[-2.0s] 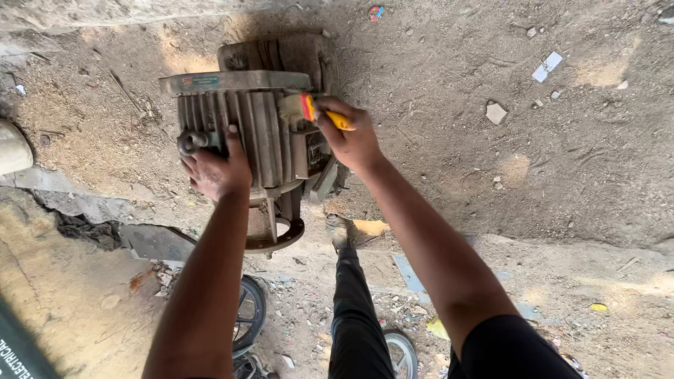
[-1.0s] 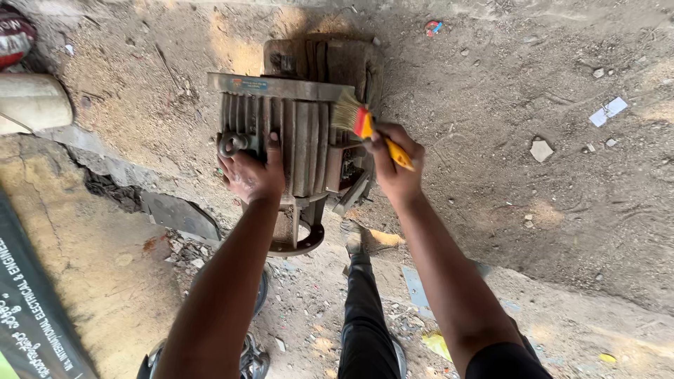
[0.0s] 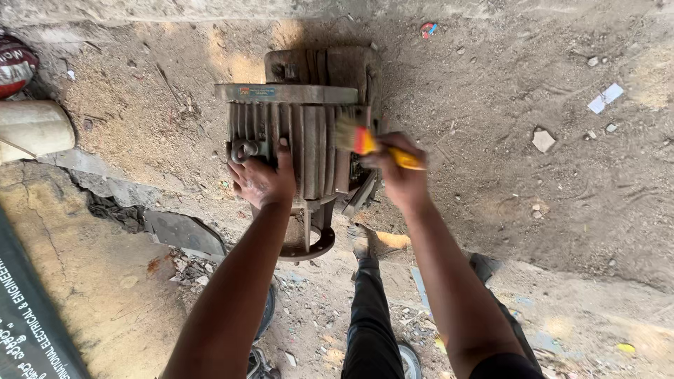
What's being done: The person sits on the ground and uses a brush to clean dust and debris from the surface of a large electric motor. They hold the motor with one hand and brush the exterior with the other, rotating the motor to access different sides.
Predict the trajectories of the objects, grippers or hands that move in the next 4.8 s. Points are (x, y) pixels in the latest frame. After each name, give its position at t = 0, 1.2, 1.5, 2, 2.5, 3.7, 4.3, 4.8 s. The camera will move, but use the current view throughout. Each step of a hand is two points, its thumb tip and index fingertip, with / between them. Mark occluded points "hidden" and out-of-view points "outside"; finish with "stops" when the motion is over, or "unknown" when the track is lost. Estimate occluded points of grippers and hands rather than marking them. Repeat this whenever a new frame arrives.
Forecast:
ribbed electric motor: (295, 151) (298, 150) (301, 150) (303, 146) (320, 135) (337, 141) stops
yellow-handled paintbrush: (374, 145) (385, 122) (369, 211) (383, 170) (380, 109) (339, 132) (338, 120) (333, 113)
left hand: (284, 142)/(237, 149) (290, 141)/(243, 149) (294, 141)/(246, 145) (299, 134)/(248, 133) (283, 126)/(279, 115) (359, 199)/(323, 150) (358, 200)/(324, 154) (353, 202)/(333, 163)
right hand: (380, 139)/(373, 137) (378, 131)/(375, 130) (360, 182)/(359, 186) (383, 178)/(379, 175) (385, 135)/(384, 132) (350, 154)/(343, 135) (346, 139)/(342, 124) (336, 132)/(329, 119)

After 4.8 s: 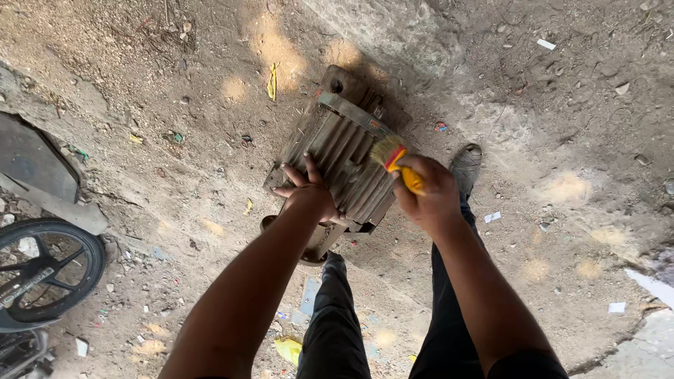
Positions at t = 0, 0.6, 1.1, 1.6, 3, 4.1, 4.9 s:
yellow-handled paintbrush: (397, 164) (377, 170) (446, 179) (436, 188) (418, 155) (397, 163) (398, 171)
left hand: (336, 220)/(321, 177) (341, 220)/(318, 165) (340, 218)/(316, 163) (341, 221)/(307, 165) (348, 227)/(316, 180) (345, 224)/(314, 167) (336, 227)/(306, 173)
right hand: (389, 177)/(393, 167) (381, 174)/(384, 165) (432, 160)/(436, 152) (446, 181)/(437, 168) (384, 162)/(382, 152) (381, 158)/(378, 155) (375, 163)/(373, 155)

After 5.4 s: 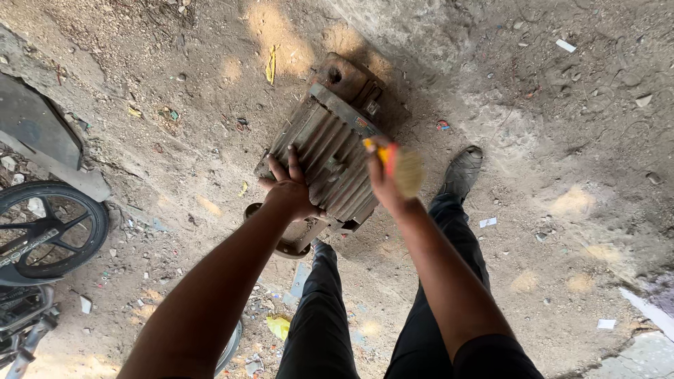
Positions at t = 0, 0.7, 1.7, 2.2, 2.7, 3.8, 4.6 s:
yellow-handled paintbrush: (390, 161) (429, 121) (398, 158) (384, 176) (368, 147) (384, 159) (471, 175)
left hand: (325, 217)/(297, 158) (333, 216)/(306, 155) (326, 213)/(298, 150) (330, 215)/(304, 154) (337, 215)/(310, 150) (340, 214)/(313, 147) (336, 218)/(312, 160)
right hand: (359, 161)/(358, 155) (430, 143)/(437, 132) (402, 164)/(405, 157) (373, 171)/(389, 164) (356, 146)/(367, 142) (385, 162)/(397, 151) (470, 182)/(474, 175)

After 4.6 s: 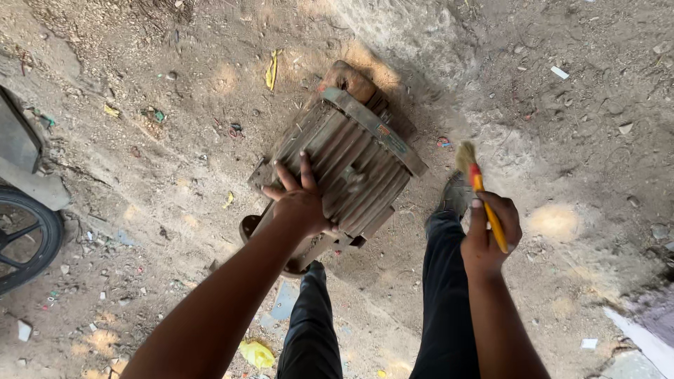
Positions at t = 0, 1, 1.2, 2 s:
yellow-handled paintbrush: (480, 192) (493, 192) (501, 194) (315, 170)
left hand: (335, 233)/(311, 171) (335, 235)/(306, 166) (338, 231)/(309, 158) (323, 290)/(282, 263)
right hand: (479, 199)/(483, 192) (483, 202)/(492, 198) (489, 206)/(498, 199) (318, 160)/(322, 153)

